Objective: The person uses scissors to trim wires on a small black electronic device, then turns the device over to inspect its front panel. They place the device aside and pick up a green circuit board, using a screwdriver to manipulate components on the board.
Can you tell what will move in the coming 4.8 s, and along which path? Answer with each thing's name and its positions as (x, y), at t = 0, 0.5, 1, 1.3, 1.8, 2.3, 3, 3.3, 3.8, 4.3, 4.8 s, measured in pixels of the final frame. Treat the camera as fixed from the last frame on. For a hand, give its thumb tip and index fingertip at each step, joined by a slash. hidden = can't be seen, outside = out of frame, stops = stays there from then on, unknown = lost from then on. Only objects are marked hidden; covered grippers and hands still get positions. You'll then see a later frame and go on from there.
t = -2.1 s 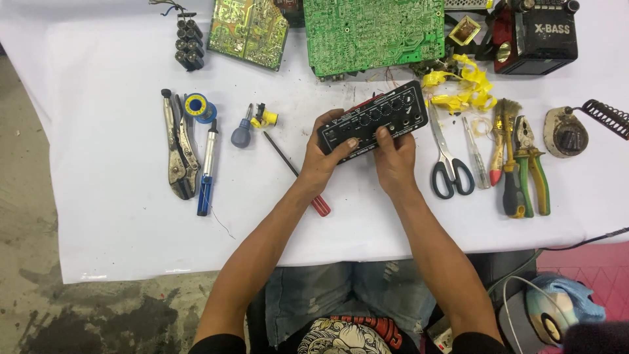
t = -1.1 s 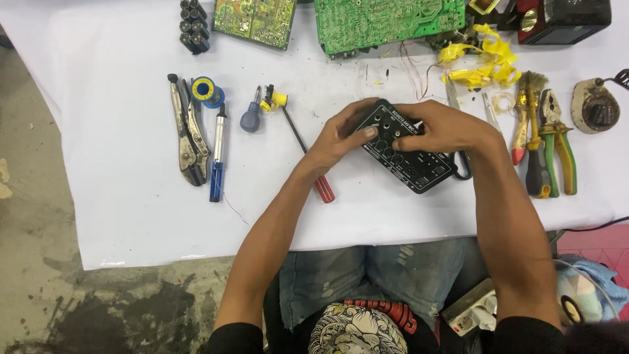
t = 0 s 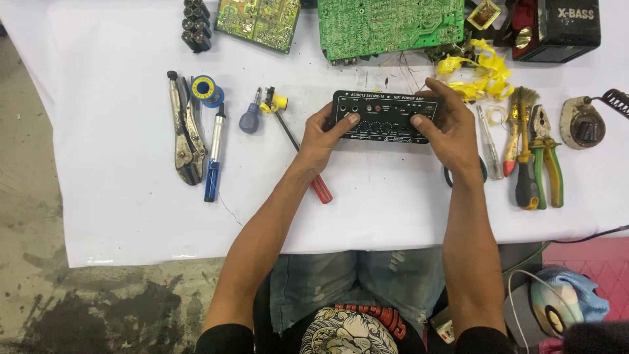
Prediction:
left hand: (359, 117)/(356, 105) (361, 123)/(356, 97) (370, 122)/(370, 105) (366, 123)/(366, 103) (364, 124)/(363, 99) (363, 123)/(363, 97) (364, 125)/(364, 97) (366, 124)/(367, 103) (361, 119)/(362, 111) (362, 121)/(362, 117) (364, 122)/(364, 117)
right hand: (411, 120)/(429, 80) (412, 118)/(423, 89) (430, 109)/(445, 84) (404, 135)/(406, 131) (397, 134)/(401, 128) (405, 130)/(406, 127) (380, 136)/(388, 131) (383, 132)/(386, 131) (420, 132)/(404, 126) (411, 133)/(395, 134) (390, 129)/(388, 130)

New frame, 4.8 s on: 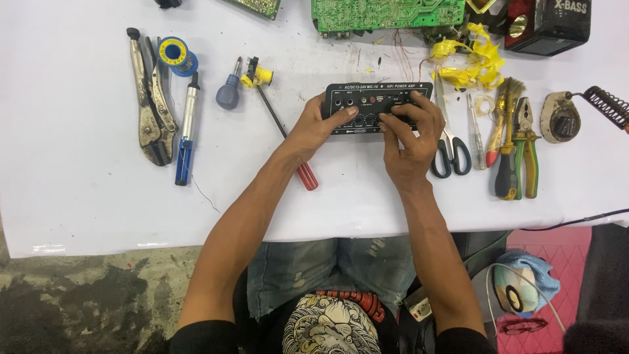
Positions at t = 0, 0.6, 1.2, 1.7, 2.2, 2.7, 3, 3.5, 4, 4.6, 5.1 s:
left hand: (357, 108)/(357, 102) (357, 107)/(356, 103) (360, 109)/(359, 102) (362, 113)/(363, 95) (362, 117)/(365, 90) (353, 126)/(360, 86) (355, 127)/(361, 87) (354, 125)/(361, 86) (357, 126)/(365, 85) (363, 130)/(376, 96) (355, 121)/(359, 83)
right hand: (384, 118)/(382, 118) (383, 118)/(384, 113) (440, 116)/(455, 101) (380, 135)/(380, 137) (380, 125)/(380, 123) (381, 121)/(385, 124) (383, 121)/(385, 121) (383, 121)/(387, 123) (384, 120)/(389, 123) stops

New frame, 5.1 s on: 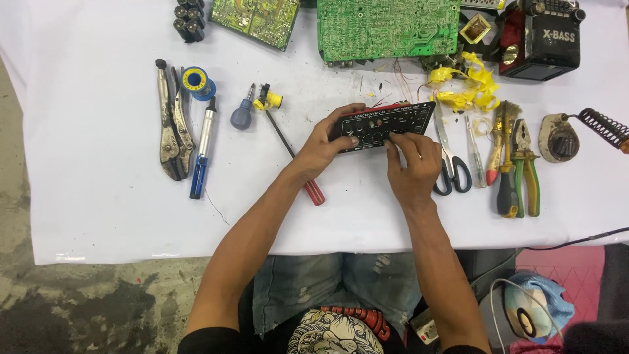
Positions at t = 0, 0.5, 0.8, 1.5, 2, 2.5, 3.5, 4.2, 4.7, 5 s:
left hand: (358, 140)/(361, 105) (355, 138)/(365, 107) (352, 136)/(364, 109) (348, 136)/(359, 122) (352, 137)/(365, 122) (352, 137)/(365, 115) (350, 136)/(365, 114) stops
right hand: (390, 139)/(392, 138) (392, 139)/(391, 140) (392, 138)/(391, 138) (391, 138)/(389, 140) (391, 138)/(389, 140) (392, 139)/(390, 140) (391, 139)/(389, 139) (379, 142)/(384, 144) stops

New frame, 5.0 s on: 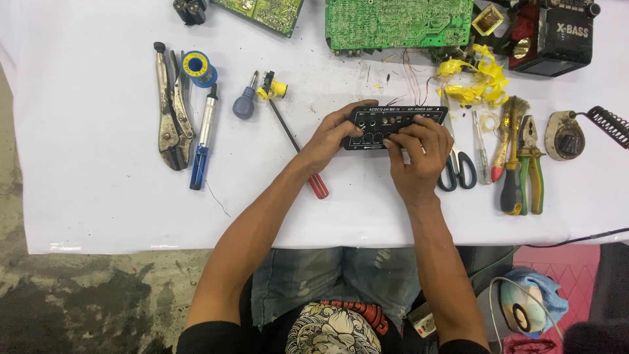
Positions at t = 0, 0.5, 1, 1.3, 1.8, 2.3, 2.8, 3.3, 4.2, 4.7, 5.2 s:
right hand: (387, 135)/(393, 138) (379, 138)/(380, 140) (406, 130)/(398, 127) (372, 133)/(367, 133) (366, 135)/(376, 136) (365, 138)/(374, 133) (374, 139)/(386, 127) (370, 137)/(368, 137) (374, 137)/(383, 137) (389, 135)/(391, 135) (401, 133)/(402, 131)

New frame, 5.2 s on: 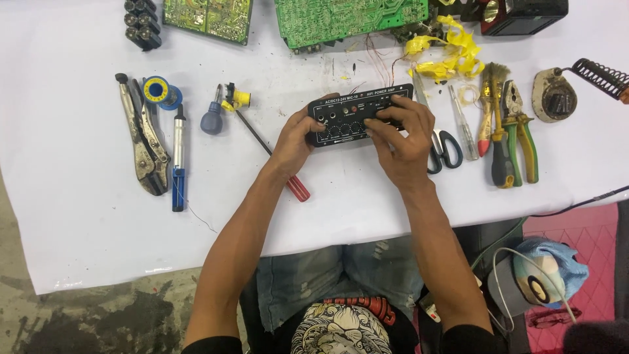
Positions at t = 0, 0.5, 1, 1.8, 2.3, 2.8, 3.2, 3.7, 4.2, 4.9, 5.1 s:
black amplifier module with control panel: (361, 116) (358, 117) (357, 118) (357, 120) (347, 125) (340, 144) (287, 109) outside outside (165, 11) (172, 9)
left hand: (324, 128)/(336, 97) (323, 129)/(337, 93) (321, 128)/(336, 94) (324, 130)/(338, 94) (314, 138)/(332, 97) (296, 158)/(326, 115) (248, 123)/(248, 65) (283, 145)/(255, 111) (270, 140)/(248, 102) (271, 127)/(252, 93) (264, 121)/(245, 87)
right hand: (369, 125)/(368, 123) (389, 114)/(405, 103) (364, 126)/(362, 128) (383, 128)/(407, 79) (377, 136)/(388, 86) (363, 172)/(363, 122) (323, 124)/(324, 93) (196, 6)/(226, 11) (164, 7)/(206, 22) (198, 16)/(236, 7) (228, 27)/(253, 14)

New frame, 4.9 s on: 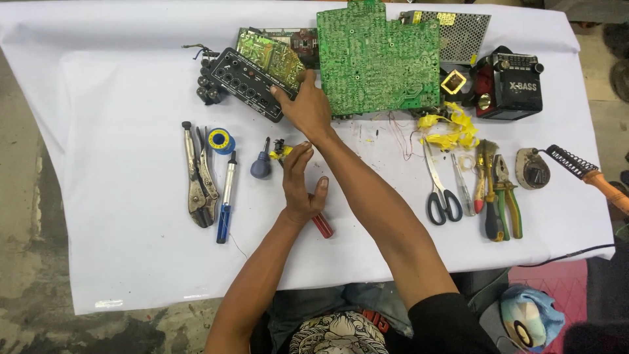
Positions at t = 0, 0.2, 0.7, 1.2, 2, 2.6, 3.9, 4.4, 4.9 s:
large green circuit board: (378, 62) (378, 62) (378, 62) (378, 64) (416, 80) (322, 131) (332, 140) stops
long narrow circuit board with heatsinks: (307, 45) (307, 45) (307, 45) (307, 45) (307, 45) (307, 45) (323, 49) stops
left hand: (323, 177)/(312, 150) (319, 173)/(308, 146) (322, 168)/(318, 149) (297, 201)/(295, 190) (321, 160)/(329, 128) (301, 157)/(296, 163) (299, 162)/(283, 157) (297, 164)/(269, 163) (297, 164)/(280, 158)
right hand: (272, 88)/(298, 81) (297, 99)/(313, 89) (453, 119)/(464, 110) (423, 84)/(436, 77) (481, 93)/(484, 87) (406, 154)/(397, 147) (364, 54)/(363, 22) (355, 68)/(352, 25) (360, 61)/(361, 26)

